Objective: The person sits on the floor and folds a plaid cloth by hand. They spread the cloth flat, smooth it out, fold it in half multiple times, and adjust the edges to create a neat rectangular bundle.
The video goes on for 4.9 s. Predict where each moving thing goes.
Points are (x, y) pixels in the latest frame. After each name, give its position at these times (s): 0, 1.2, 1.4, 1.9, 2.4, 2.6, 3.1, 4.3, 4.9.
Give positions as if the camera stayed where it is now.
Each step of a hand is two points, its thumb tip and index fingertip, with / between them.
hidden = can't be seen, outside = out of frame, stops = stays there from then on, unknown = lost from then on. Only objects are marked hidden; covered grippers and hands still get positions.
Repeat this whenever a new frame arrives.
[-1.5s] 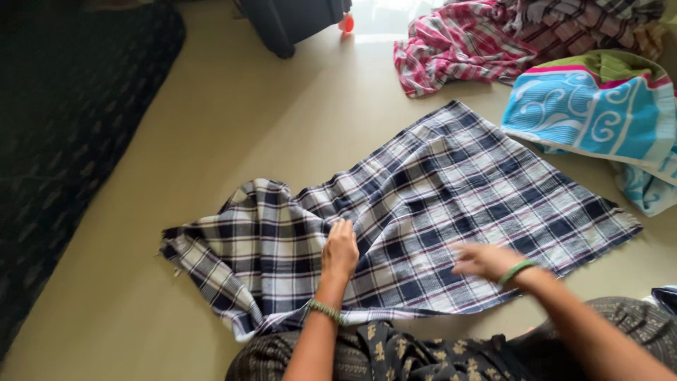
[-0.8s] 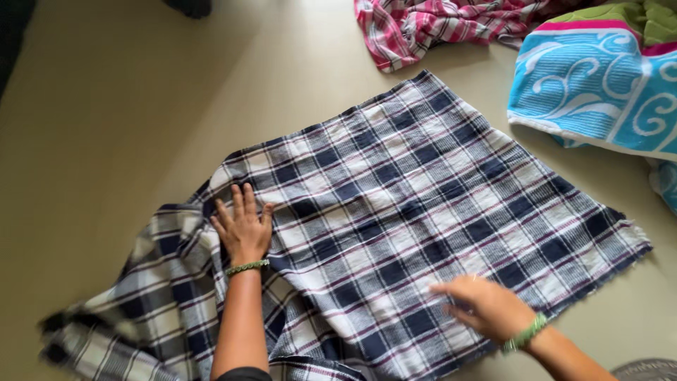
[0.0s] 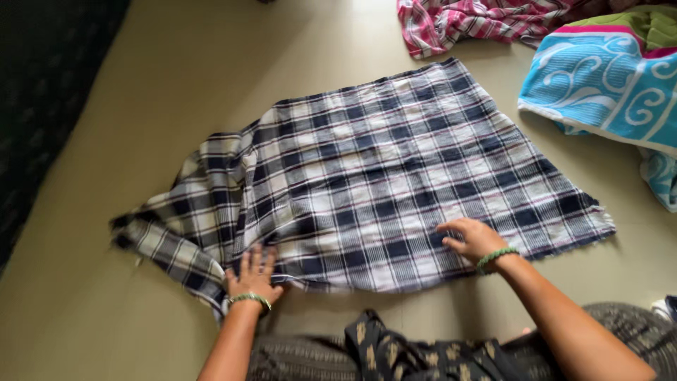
navy and white plaid cloth: (354, 196) (303, 241) (307, 241) (346, 232) (351, 233) (348, 222) (347, 229) (336, 228) (348, 229)
left hand: (283, 288)/(271, 249) (340, 282)/(340, 262) (356, 311)/(341, 272) (359, 315)/(324, 269) (287, 331)/(282, 283) (322, 357)/(327, 305) (327, 296)/(312, 247) (294, 300)/(310, 260) (314, 296)/(325, 280)
right hand: (444, 242)/(438, 228) (391, 312)/(379, 310) (419, 275)/(402, 266) (459, 238)/(458, 215) (342, 310)/(336, 271) (336, 289)/(329, 260) (447, 212)/(484, 195) (488, 290)/(494, 287) outside/(509, 359)

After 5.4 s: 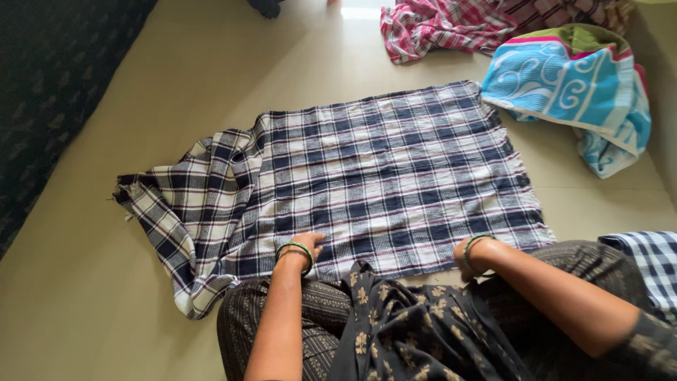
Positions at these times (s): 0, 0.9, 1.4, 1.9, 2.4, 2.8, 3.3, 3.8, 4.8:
navy and white plaid cloth: (344, 190) (338, 190) (341, 196) (338, 188) (340, 191) (341, 199) (339, 218) (339, 216) (338, 210)
left hand: (319, 250)/(322, 237) (340, 253)/(316, 197) (336, 230)/(307, 197) (340, 230)/(303, 187) (336, 230)/(303, 181) (336, 265)/(308, 213) (310, 255)/(299, 257) (315, 239)/(293, 204) (328, 230)/(295, 193)
right hand: (460, 284)/(472, 273) (457, 222)/(454, 196) (448, 207)/(485, 173) (440, 205)/(477, 164) (440, 202)/(474, 162) (448, 233)/(479, 190) (487, 233)/(496, 230) (449, 230)/(451, 178) (464, 150)/(482, 133)

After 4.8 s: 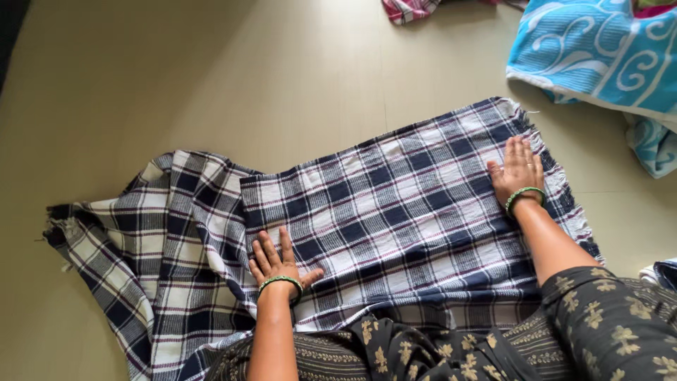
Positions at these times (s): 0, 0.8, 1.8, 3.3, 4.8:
navy and white plaid cloth: (333, 243) (337, 242) (299, 258) (292, 243) (305, 284)
left hand: (322, 270)/(278, 226) (324, 283)/(280, 223) (365, 323)/(350, 313) (354, 310)/(351, 268) (451, 324)/(447, 316)
right hand: (486, 159)/(509, 134) (456, 153)/(474, 123) (509, 281)/(500, 285) (549, 210)/(553, 215) (570, 263)/(577, 267)

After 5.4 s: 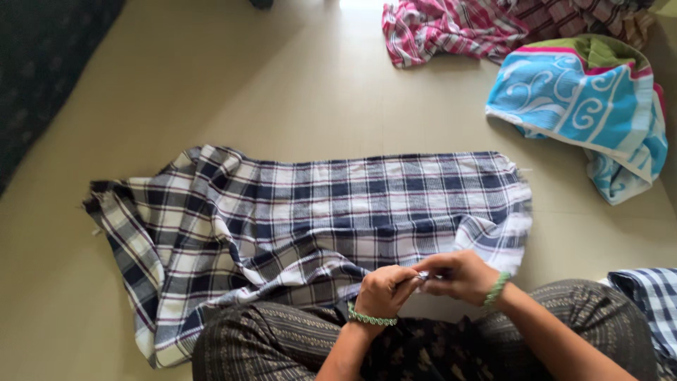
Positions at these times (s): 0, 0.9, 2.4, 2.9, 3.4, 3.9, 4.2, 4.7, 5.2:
navy and white plaid cloth: (307, 228) (306, 218) (360, 215) (381, 214) (392, 217) (393, 214) (397, 218) (393, 220) (394, 246)
left hand: (417, 279)/(414, 275) (397, 263)/(394, 257) (396, 261)/(395, 253) (331, 246)/(336, 230) (318, 229)/(316, 224) (315, 233)/(309, 221) (337, 247)/(348, 243) (312, 232)/(294, 230) (326, 233)/(317, 215)
right hand: (422, 286)/(411, 267) (399, 274)/(392, 245) (408, 265)/(404, 241) (475, 202)/(472, 198) (513, 182)/(514, 182) (512, 185)/(513, 184) (517, 183)/(518, 181) (486, 194)/(485, 196) (388, 346)/(371, 319)

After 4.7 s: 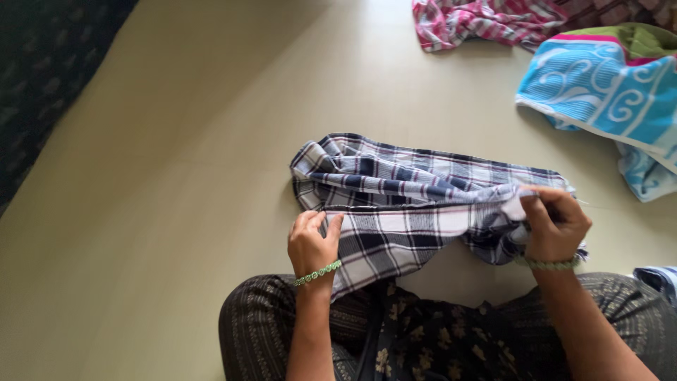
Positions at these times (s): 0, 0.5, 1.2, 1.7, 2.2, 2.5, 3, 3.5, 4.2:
navy and white plaid cloth: (423, 212) (422, 238) (425, 225) (425, 227) (428, 222) (432, 225) (564, 196) (519, 225) (483, 221)
left hand: (339, 217)/(321, 214) (352, 219)/(344, 201) (418, 244)/(417, 235) (434, 255)/(437, 240) (424, 254)/(419, 238) (320, 242)/(332, 231) (270, 226)/(272, 222) (185, 164)/(190, 162) (190, 108)/(240, 131)
right hand: (524, 192)/(523, 194) (411, 335)/(395, 308) (447, 239)/(436, 232) (442, 246)/(437, 233) (444, 221)/(443, 218) (485, 129)/(491, 128) outside outside outside

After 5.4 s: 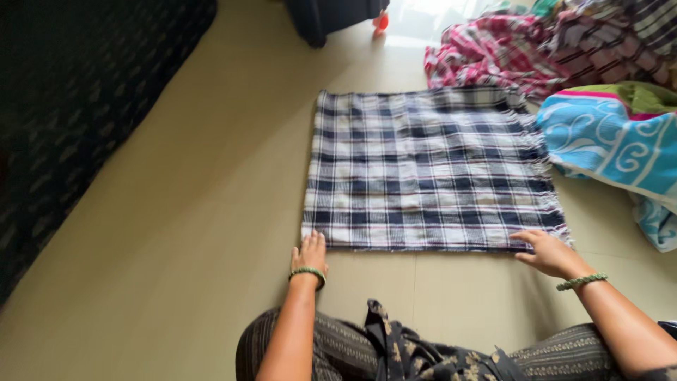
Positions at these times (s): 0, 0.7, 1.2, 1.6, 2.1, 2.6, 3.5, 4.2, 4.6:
navy and white plaid cloth: (428, 171) (430, 205) (428, 197) (428, 197) (428, 197) (423, 188) (416, 199) (414, 182) (413, 180)
left hand: (327, 266)/(322, 234) (316, 288)/(315, 271) (322, 295)/(320, 266) (325, 312)/(323, 274) (313, 270)/(326, 234) (320, 263)/(312, 232) (325, 294)/(304, 231) (331, 211)/(326, 193) (321, 195)/(303, 173)
right hand: (518, 256)/(513, 236) (532, 257)/(535, 255) (527, 250)/(512, 244) (488, 249)/(439, 251) (444, 238)/(399, 244) (311, 237)/(321, 215) (505, 220)/(535, 213) (309, 207)/(314, 187) (331, 198)/(340, 178)

